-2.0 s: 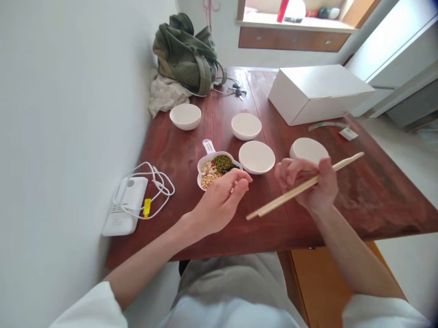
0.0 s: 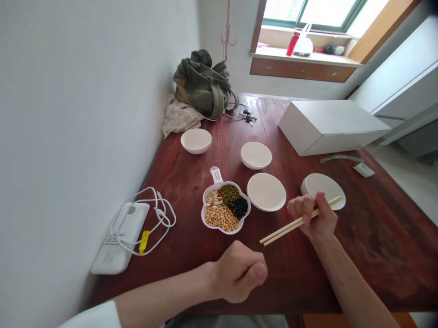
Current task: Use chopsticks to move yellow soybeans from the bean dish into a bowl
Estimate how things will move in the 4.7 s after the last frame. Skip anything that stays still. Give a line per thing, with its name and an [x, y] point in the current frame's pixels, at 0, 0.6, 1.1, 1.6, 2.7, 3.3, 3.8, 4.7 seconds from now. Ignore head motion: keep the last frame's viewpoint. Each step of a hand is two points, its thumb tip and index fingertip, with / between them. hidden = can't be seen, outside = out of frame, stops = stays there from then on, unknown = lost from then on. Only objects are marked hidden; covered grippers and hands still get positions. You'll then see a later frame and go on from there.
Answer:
pair of wooden chopsticks: [301, 220] [298, 190] [298, 190] [300, 193] [292, 198] [278, 219] [276, 228] [275, 229]
flower-shaped bean dish with handle: [226, 208] [226, 208] [226, 208] [229, 214] [223, 200] [224, 201] [230, 201] [246, 203]
white bowl: [266, 192] [266, 192] [266, 192] [266, 192] [267, 208] [261, 241] [257, 254] [261, 262]
left hand: [268, 267]/[263, 283] [197, 180]/[198, 176] [217, 194]/[211, 178] [219, 193]/[213, 181] [209, 187]/[203, 178] [212, 197]/[211, 172] [219, 197]/[214, 171] [237, 208]/[236, 180]
right hand: [321, 189]/[308, 220] [316, 186]/[298, 189] [312, 185]/[296, 185] [318, 183]/[293, 188] [307, 181]/[290, 201] [279, 198]/[272, 221] [271, 214]/[264, 230] [270, 218]/[262, 232]

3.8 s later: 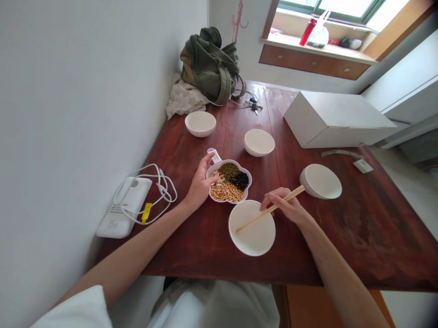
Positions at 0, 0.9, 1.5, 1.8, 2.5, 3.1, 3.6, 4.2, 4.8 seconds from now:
pair of wooden chopsticks: [271, 209] [271, 209] [269, 211] [277, 208] [280, 199] [278, 197] [277, 198] [275, 198] [285, 195]
flower-shaped bean dish with handle: [229, 181] [244, 184] stops
white bowl: [252, 228] [256, 231] [255, 233] [259, 233] [259, 233] [259, 233] [259, 233] [259, 233] [259, 243]
left hand: [219, 177]/[216, 153] [236, 189]/[237, 163] [234, 184]/[237, 165] [230, 181]/[233, 165] [222, 172]/[223, 167] [228, 190]/[230, 193] [234, 213]/[222, 214] [235, 215]/[220, 219] [254, 274]/[230, 248]
right hand: [268, 196]/[260, 210] [267, 199]/[258, 212] [266, 200]/[255, 213] [285, 186]/[273, 211] [295, 175]/[282, 199] [292, 175]/[279, 195] [288, 176]/[280, 199] [287, 176]/[278, 199] [297, 173]/[284, 191]

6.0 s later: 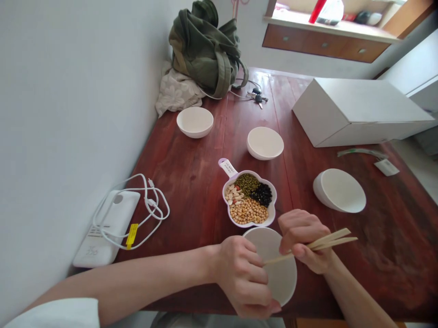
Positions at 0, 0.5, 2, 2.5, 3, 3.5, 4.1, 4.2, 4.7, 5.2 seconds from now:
pair of wooden chopsticks: [308, 249] [316, 261] [309, 209] [304, 208] [304, 206] [305, 206] [306, 205] [305, 205] [309, 205] [315, 204]
white bowl: [269, 266] [269, 256] [272, 263] [271, 265] [271, 266] [270, 268] [272, 269] [272, 270] [275, 271] [274, 265]
left hand: [278, 310]/[248, 294] [275, 305]/[248, 293] [270, 295]/[251, 292] [272, 295]/[252, 292] [272, 297]/[253, 293] [273, 297]/[253, 293] [270, 293]/[249, 291] [271, 291]/[245, 288] [267, 277]/[237, 274] [264, 268]/[237, 270]
right hand: [297, 251]/[285, 263] [293, 270]/[287, 277] [310, 194]/[293, 211] [307, 192]/[289, 208] [308, 189]/[290, 206] [312, 188]/[293, 205] [314, 187]/[294, 204] [313, 187]/[294, 205] [323, 186]/[296, 204] [322, 187]/[302, 204]

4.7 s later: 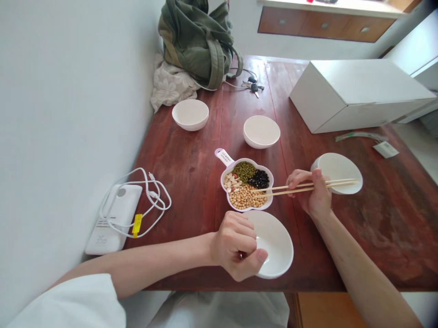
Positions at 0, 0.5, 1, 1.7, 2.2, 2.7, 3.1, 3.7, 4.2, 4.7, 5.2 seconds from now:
left hand: [263, 255]/[235, 254] [259, 246]/[234, 249] stops
right hand: [316, 169]/[291, 188] [315, 169]/[297, 187] [305, 177]/[295, 194] [309, 178]/[296, 194] [318, 177]/[303, 198] [310, 176]/[297, 193] [299, 179]/[287, 194] [312, 175]/[298, 193] [301, 177]/[290, 196] [317, 173]/[301, 192] [303, 181]/[290, 196]

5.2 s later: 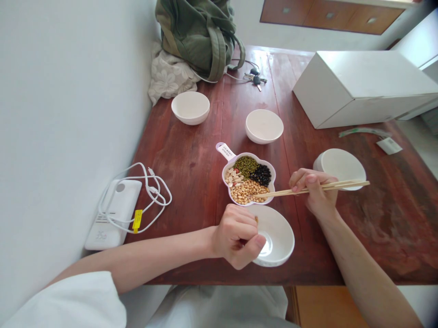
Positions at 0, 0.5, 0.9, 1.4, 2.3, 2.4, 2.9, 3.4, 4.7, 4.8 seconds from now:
right hand: [307, 177]/[293, 192] [332, 164]/[313, 188] [315, 173]/[300, 191] [327, 168]/[311, 191] [309, 171]/[297, 192] [320, 168]/[306, 192] [310, 172]/[296, 188] [324, 170]/[307, 193] [320, 165]/[304, 188] [317, 168]/[302, 188]

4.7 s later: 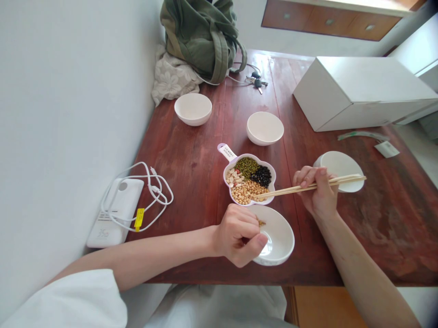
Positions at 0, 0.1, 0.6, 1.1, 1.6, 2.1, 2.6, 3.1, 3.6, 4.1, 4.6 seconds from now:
right hand: [320, 167]/[304, 189] [317, 169]/[302, 189] [305, 173]/[293, 191] [314, 168]/[301, 189] [303, 172]/[294, 191] [311, 168]/[299, 189] [327, 168]/[304, 187] [312, 176]/[294, 193] [308, 172]/[294, 190] [307, 172]/[294, 190] [325, 166]/[307, 188]

